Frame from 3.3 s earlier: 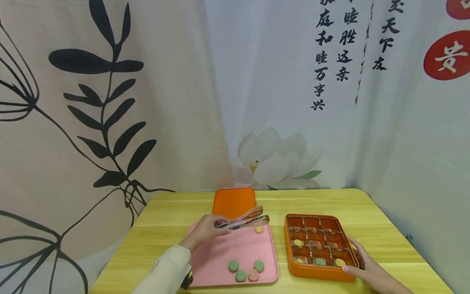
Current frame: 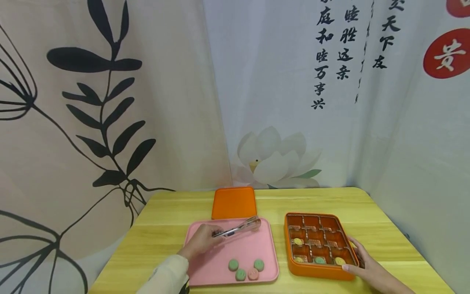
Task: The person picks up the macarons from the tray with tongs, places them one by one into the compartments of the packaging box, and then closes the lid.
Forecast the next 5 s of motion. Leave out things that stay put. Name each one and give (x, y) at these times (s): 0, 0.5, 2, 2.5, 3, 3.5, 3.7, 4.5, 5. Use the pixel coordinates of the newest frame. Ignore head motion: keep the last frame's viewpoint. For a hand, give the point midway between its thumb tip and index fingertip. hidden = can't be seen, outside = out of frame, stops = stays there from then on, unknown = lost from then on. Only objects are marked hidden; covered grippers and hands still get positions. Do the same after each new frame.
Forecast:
metal tongs: (236, 229) (239, 227) (291, 226) (282, 222) (258, 225) (233, 232) (224, 236) (202, 259) (203, 265)
yellow macaron: (254, 222) (257, 219) (313, 222) (313, 242) stops
left hand: (221, 238) (223, 235) (271, 235) (266, 230) (241, 231) (216, 239) (207, 245) (183, 268) (184, 274)

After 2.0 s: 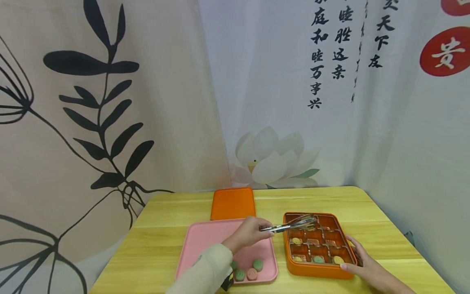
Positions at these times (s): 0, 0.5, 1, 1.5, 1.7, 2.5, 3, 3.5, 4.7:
metal tongs: (289, 225) (280, 222) (256, 225) (231, 232) (223, 237) (200, 260) (201, 265) (204, 266) (204, 263)
yellow macaron: (311, 221) (312, 241) stops
green macaron: (234, 265) (234, 265) (234, 265) (234, 265) (234, 265) (234, 265) (234, 265) (232, 265) (228, 258)
left hand: (269, 234) (264, 230) (239, 231) (214, 240) (205, 245) (181, 269) (183, 275) (186, 275) (186, 272)

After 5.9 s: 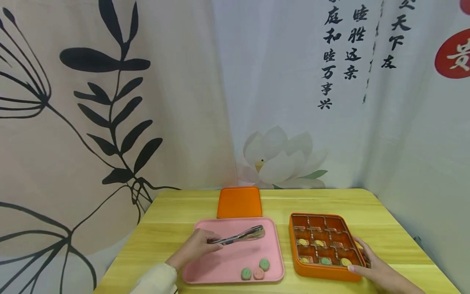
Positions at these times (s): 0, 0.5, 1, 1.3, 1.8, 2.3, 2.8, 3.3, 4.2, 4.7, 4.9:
metal tongs: (236, 238) (265, 226) (296, 225) (310, 226) (315, 228) (304, 223) (290, 219) (275, 221) (245, 236) (230, 250) (227, 256)
green macaron: (258, 234) (286, 223) (318, 222) (332, 223) (338, 245) stops
left hand: (219, 246) (247, 235) (277, 233) (289, 233) (295, 234) (285, 228) (271, 228) (258, 227) (224, 245) (208, 256) (204, 261)

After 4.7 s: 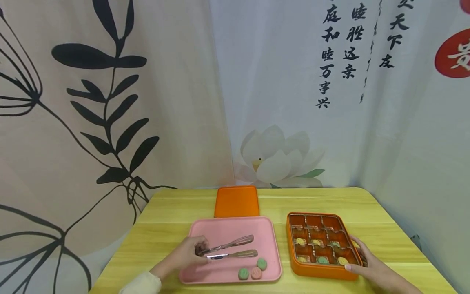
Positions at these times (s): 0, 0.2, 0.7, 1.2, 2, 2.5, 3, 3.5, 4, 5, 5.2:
metal tongs: (228, 250) (224, 256) (217, 265) (217, 264) (218, 267) (218, 263) (217, 261) (227, 248) (251, 229) (276, 214) (275, 214)
green macaron: (244, 274) (244, 274) (244, 274) (244, 269) (244, 267) (241, 260) (242, 255) (251, 243) (273, 225) (296, 226) (296, 226)
left hand: (205, 257) (201, 262) (194, 270) (195, 271) (199, 274) (198, 271) (199, 269) (210, 256) (234, 238) (260, 222) (258, 222)

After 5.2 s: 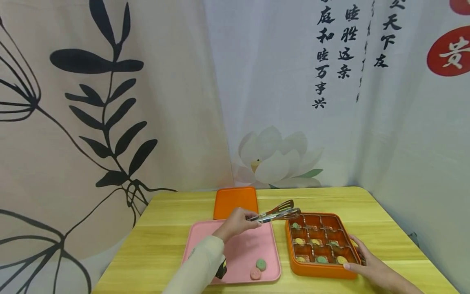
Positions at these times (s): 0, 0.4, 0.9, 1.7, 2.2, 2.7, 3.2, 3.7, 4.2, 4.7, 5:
metal tongs: (273, 214) (265, 213) (253, 218) (237, 246) (232, 256) (234, 252) (237, 256) (237, 256) (235, 253) (237, 246) (245, 239)
green macaron: (261, 265) (261, 265) (261, 265) (261, 265) (261, 265) (262, 259) (261, 258) (260, 254) (258, 249) (260, 241) (267, 234)
left hand: (257, 222) (248, 221) (234, 226) (217, 251) (212, 262) (214, 258) (217, 262) (218, 263) (216, 262) (219, 255) (226, 248)

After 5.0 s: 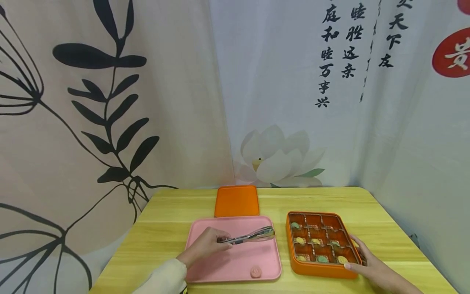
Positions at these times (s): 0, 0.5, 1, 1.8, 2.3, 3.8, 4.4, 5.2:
metal tongs: (246, 238) (266, 223) (288, 215) (291, 213) (287, 212) (240, 244) (229, 265) (231, 266)
green macaron: (268, 233) (287, 219) (308, 211) (313, 226) stops
left hand: (228, 246) (248, 233) (268, 225) (273, 222) (268, 221) (218, 250) (205, 268) (210, 270)

